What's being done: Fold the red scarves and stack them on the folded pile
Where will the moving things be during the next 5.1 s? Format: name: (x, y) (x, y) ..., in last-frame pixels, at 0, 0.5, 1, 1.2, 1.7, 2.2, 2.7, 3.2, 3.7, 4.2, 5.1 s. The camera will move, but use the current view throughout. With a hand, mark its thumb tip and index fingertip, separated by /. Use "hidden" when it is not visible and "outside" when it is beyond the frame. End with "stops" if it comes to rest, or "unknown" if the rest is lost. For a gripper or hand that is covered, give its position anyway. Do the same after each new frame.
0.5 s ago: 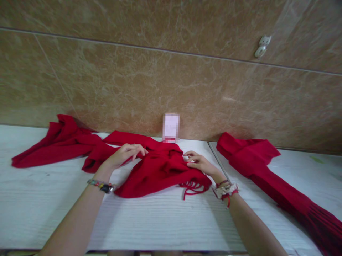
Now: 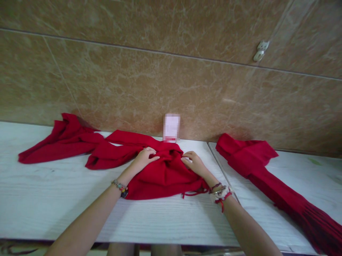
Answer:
red fringed scarf: (161, 172) (162, 172) (165, 170) (166, 164) (164, 171) (166, 172) (167, 166) (167, 173) (167, 175) (169, 165) (166, 173)
left hand: (159, 156)/(156, 158) (157, 154)/(157, 155) (151, 149)/(152, 152) (133, 136)/(133, 139) (147, 145)/(144, 152) (161, 160)/(162, 161) (140, 140)/(140, 144) (153, 149)/(150, 155) (160, 160)/(159, 163) (136, 136)/(137, 139) (160, 160)/(158, 162)
right hand: (180, 159)/(180, 158) (181, 165)/(178, 161) (190, 155)/(187, 156) (209, 147)/(207, 148) (203, 148)/(203, 154) (187, 158)/(184, 155) (203, 146)/(203, 148) (201, 147)/(200, 151) (184, 162)/(182, 162) (210, 141)/(209, 145) (187, 165)/(191, 169)

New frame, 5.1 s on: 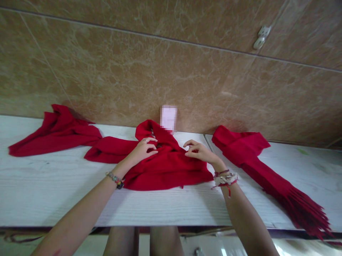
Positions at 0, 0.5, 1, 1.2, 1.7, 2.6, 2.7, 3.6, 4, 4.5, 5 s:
left hand: (157, 151)/(155, 154) (161, 154)/(160, 153) (130, 126)/(129, 130) (146, 136)/(146, 135) (155, 144)/(155, 134) (128, 126)/(135, 122) (144, 136)/(146, 132) (137, 136)/(133, 144) (147, 144)/(152, 141) (130, 128)/(130, 131) (157, 147)/(156, 148)
right hand: (183, 155)/(187, 160) (179, 154)/(178, 153) unknown

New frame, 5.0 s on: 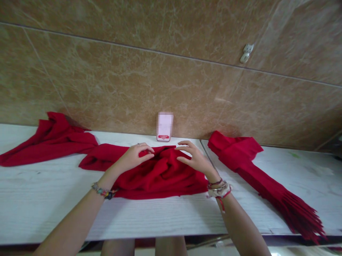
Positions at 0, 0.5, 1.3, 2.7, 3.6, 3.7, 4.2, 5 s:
red fringed scarf: (159, 173) (161, 174) (158, 174) (157, 171) (160, 171) (160, 171) (158, 173) (160, 180)
left hand: (153, 153)/(153, 154) (163, 161)/(162, 164) (151, 157)/(151, 155) (130, 142)/(127, 150) (149, 152)/(147, 155) (144, 145)/(142, 150) (140, 146)/(133, 158) (163, 170)/(161, 171)
right hand: (178, 155)/(175, 151) (176, 157)/(176, 158) (180, 154)/(178, 154) (190, 145)/(194, 153) (183, 149)/(181, 151) (188, 146)/(186, 148) (201, 139)/(201, 152) (173, 161)/(173, 163)

